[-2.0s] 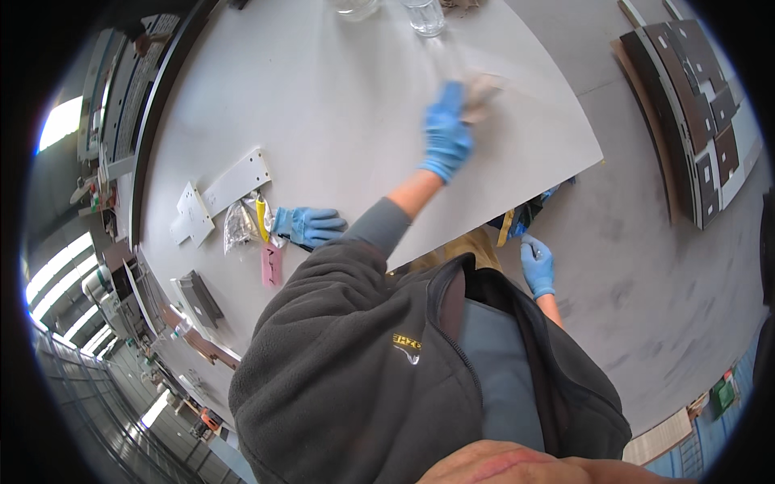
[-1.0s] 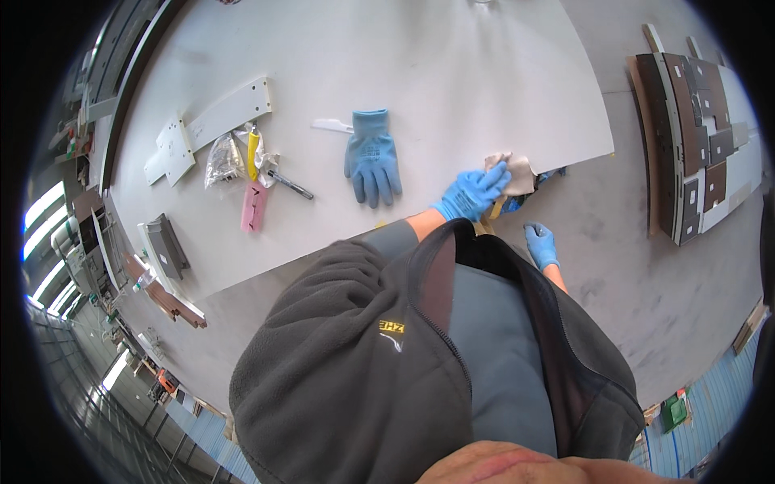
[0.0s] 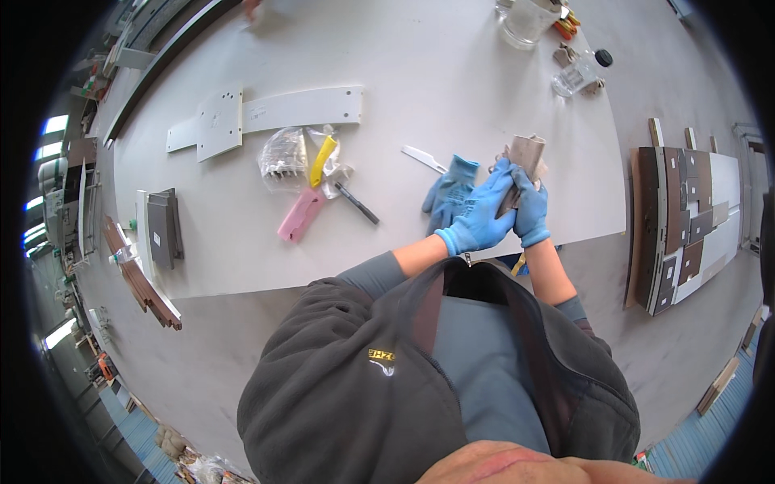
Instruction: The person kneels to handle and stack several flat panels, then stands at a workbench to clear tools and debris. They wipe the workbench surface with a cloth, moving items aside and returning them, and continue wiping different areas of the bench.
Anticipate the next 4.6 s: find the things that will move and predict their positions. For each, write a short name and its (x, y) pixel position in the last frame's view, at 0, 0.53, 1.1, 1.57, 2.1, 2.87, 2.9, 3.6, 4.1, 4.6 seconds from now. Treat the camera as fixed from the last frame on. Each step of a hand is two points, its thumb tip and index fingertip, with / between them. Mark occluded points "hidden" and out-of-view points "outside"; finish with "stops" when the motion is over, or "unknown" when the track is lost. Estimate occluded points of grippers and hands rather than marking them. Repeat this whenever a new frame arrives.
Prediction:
beige wiping cloth: (522, 163) (393, 67) (331, 49) (432, 21) (464, 4) (445, 8) (437, 10) (429, 77) (466, 109) (451, 154)
left hand: (511, 209)/(513, 169) (379, 164)/(369, 135) (382, 153)/(374, 127) (368, 142)/(364, 113) (359, 143)/(354, 120) (381, 126)/(378, 100) (381, 124)/(377, 98) (357, 165)/(346, 132) (374, 204)/(376, 176) (349, 258)/(347, 237)
right hand: (513, 167)/(507, 158) (392, 50)/(392, 53) (334, 66)/(331, 54) (424, 35)/(426, 26) (453, 4)/outside (439, 12)/(443, 8) (432, 18)/(435, 11) (429, 80)/(428, 74) (484, 98)/(472, 81) (467, 140)/(454, 125)

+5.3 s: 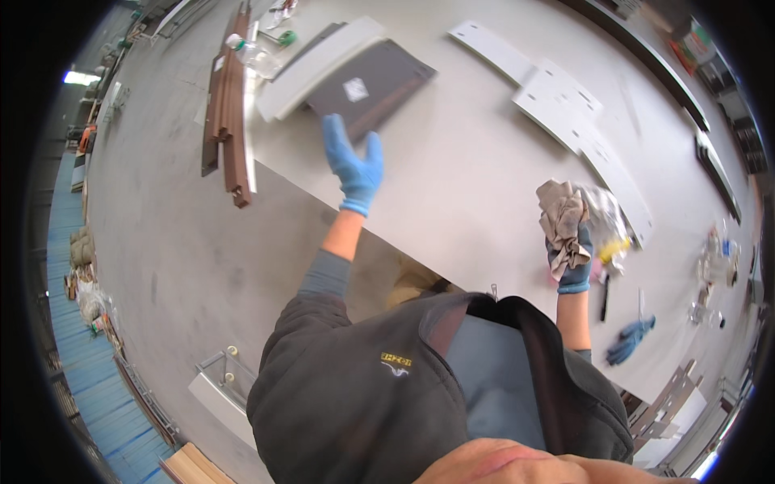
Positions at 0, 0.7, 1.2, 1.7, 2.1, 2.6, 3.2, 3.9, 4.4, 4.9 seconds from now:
beige wiping cloth: (563, 220) (459, 158) (474, 164) (584, 267) (634, 320) (680, 297) (693, 225) (681, 201) (660, 164) (665, 164)
clear bottle with green label and white cap: (254, 56) (253, 61) (245, 24) (584, 155) (661, 256) (680, 255) (687, 234) (674, 120) (674, 126) (674, 126)
left hand: (375, 136)/(335, 118) (268, 53)/(239, 62) (258, 17)/(244, 19) (575, 136)/(577, 128) (669, 241)/(659, 244) (689, 241)/(681, 252) (679, 221)/(670, 222) (654, 107)/(645, 83) (636, 135)/(621, 106) (646, 202)/(642, 173)
right hand: (581, 218)/(572, 199) (480, 146)/(472, 139) (495, 158)/(478, 149) (602, 272)/(591, 256) (644, 324)/(643, 308) (685, 303)/(684, 294) (686, 225)/(691, 220) (677, 208)/(678, 200) (657, 174)/(657, 171) (664, 173)/(666, 163)

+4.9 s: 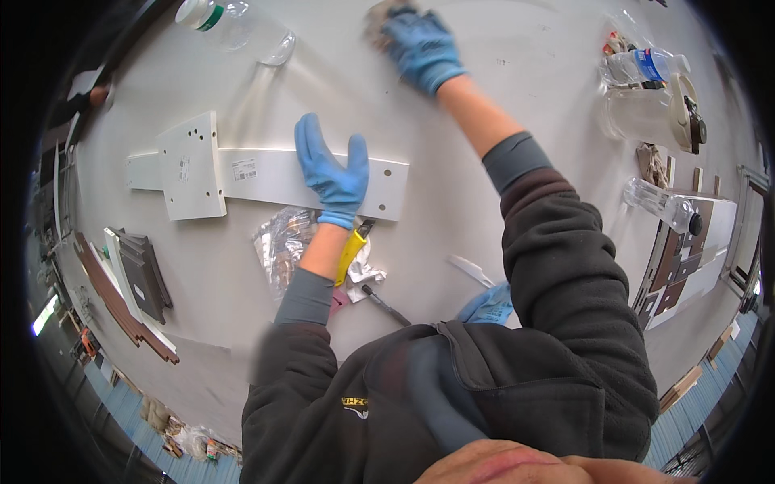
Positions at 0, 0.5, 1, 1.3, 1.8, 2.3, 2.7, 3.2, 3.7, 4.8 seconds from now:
beige wiping cloth: (390, 24) (417, 125) (378, 78) (395, 91) (363, 63) (411, 45) (434, 42) (362, 57) (512, 49) (521, 74)
left hand: (365, 138)/(314, 116) (362, 139)/(319, 118) (361, 137)/(323, 116) (361, 138)/(326, 117) stops
right hand: (400, 38)/(393, 21) (433, 153)/(419, 138) (398, 101)/(389, 87) (405, 117)/(397, 102) (381, 96)/(372, 80) (416, 61)/(410, 44) (438, 67)/(433, 53) (379, 84)/(370, 70) (503, 64)/(505, 44) (521, 87)/(521, 66)

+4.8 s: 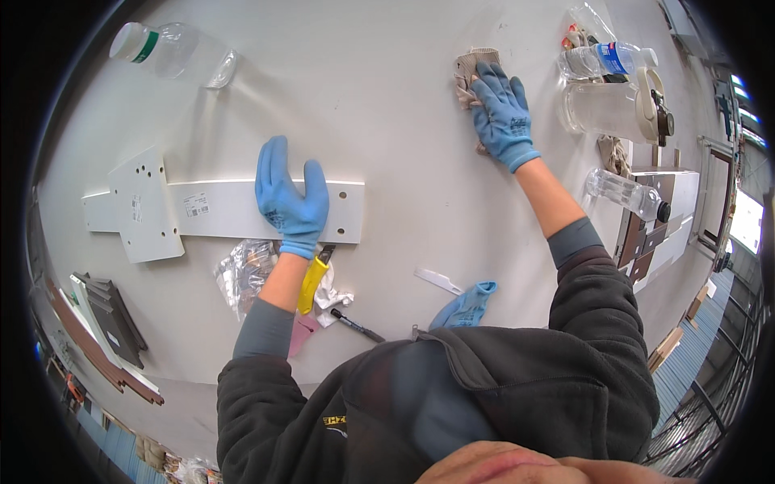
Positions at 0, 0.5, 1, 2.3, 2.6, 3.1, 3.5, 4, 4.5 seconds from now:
beige wiping cloth: (476, 75) (477, 60) (484, 65) (499, 18) (505, 88) (531, 65) outside outside outside
right hand: (476, 89)/(476, 66) (480, 80)/(480, 57) (482, 82)/(482, 60) (493, 31)/(495, 15) (503, 102)/(504, 79) (515, 66)/(524, 52) outside outside outside

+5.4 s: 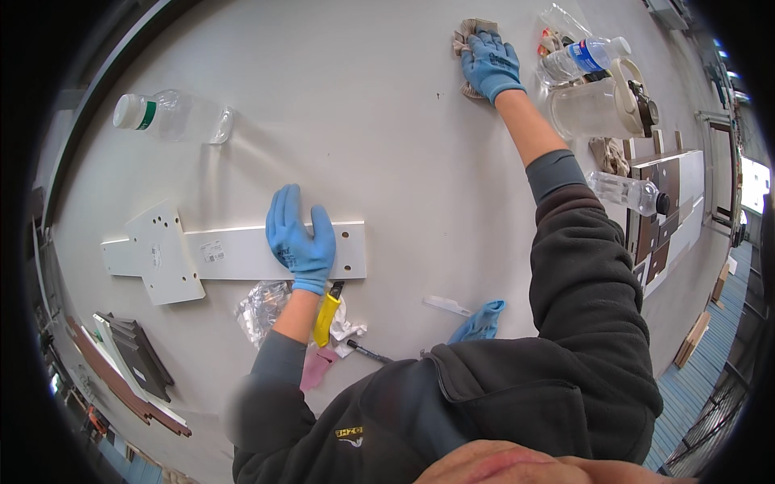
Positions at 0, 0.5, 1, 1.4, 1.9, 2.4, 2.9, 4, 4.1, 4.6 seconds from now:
beige wiping cloth: (475, 42) (471, 45) (488, 56) (489, 69) (489, 78) (437, 83) (429, 68) (447, 114) (445, 112) (475, 84)
right hand: (467, 56)/(471, 40) (466, 59)/(468, 44) (481, 71)/(482, 53) (484, 83)/(486, 67) (483, 93)/(486, 74) (434, 106)/(435, 89) (430, 93)/(431, 74) (440, 122)/(439, 101) (447, 134)/(444, 112) (451, 102)/(477, 67)

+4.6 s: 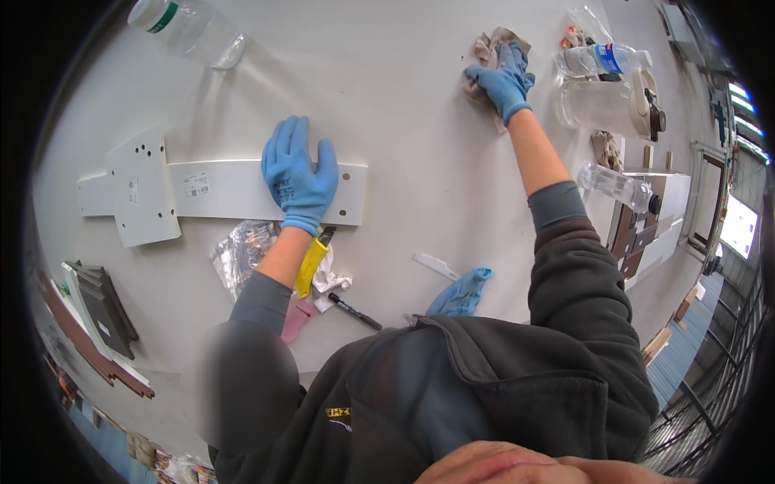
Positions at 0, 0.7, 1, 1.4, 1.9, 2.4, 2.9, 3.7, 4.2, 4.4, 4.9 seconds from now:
beige wiping cloth: (494, 58) (491, 51) (493, 49) (462, 60) (391, 44) (404, 27) (518, 47) (413, 176) (382, 149) (463, 160) (572, 257)
left hand: (323, 142)/(305, 121) (324, 143)/(306, 121) (324, 143)/(305, 121) (325, 141)/(306, 120) (328, 141)/(307, 119) (326, 140)/(306, 120) (322, 146)/(304, 125) (321, 143)/(303, 122) (319, 138)/(302, 120) (314, 138)/(298, 120) (304, 136)/(287, 118)
right hand: (468, 69)/(499, 44) (461, 63)/(496, 36) (464, 61)/(497, 35) (428, 90)/(464, 45) (353, 91)/(392, 36) (391, 41)/(396, 22) (499, 49)/(509, 42) (433, 200)/(422, 186) (384, 191)/(376, 166) (456, 195)/(460, 177) (570, 257)/(580, 249)

